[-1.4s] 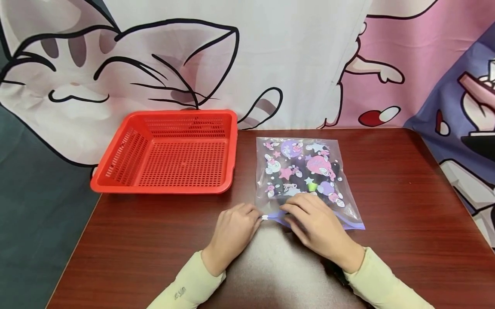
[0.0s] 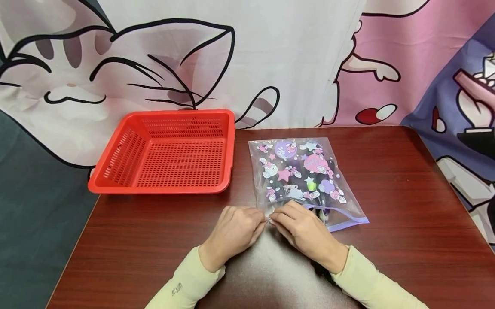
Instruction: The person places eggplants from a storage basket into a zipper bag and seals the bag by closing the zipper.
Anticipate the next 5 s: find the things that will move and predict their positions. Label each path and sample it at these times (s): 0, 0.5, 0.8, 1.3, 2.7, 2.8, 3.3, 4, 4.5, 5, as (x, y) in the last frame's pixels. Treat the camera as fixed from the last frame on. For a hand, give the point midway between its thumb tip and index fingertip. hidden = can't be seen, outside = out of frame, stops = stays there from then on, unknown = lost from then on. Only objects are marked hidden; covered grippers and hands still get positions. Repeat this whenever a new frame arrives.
left hand: (261, 226) (258, 224) (256, 222) (256, 221) (251, 216) (250, 216) (248, 214) stops
right hand: (270, 222) (277, 218) (280, 216) (285, 214) (299, 212) (301, 212) (305, 211) (312, 210) (317, 210) (324, 211)

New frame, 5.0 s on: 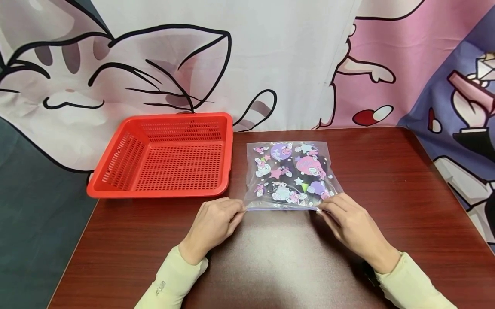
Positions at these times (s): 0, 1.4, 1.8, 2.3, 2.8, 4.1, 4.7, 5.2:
right hand: (319, 212) (325, 212) (328, 212) (331, 213) (334, 213) unknown

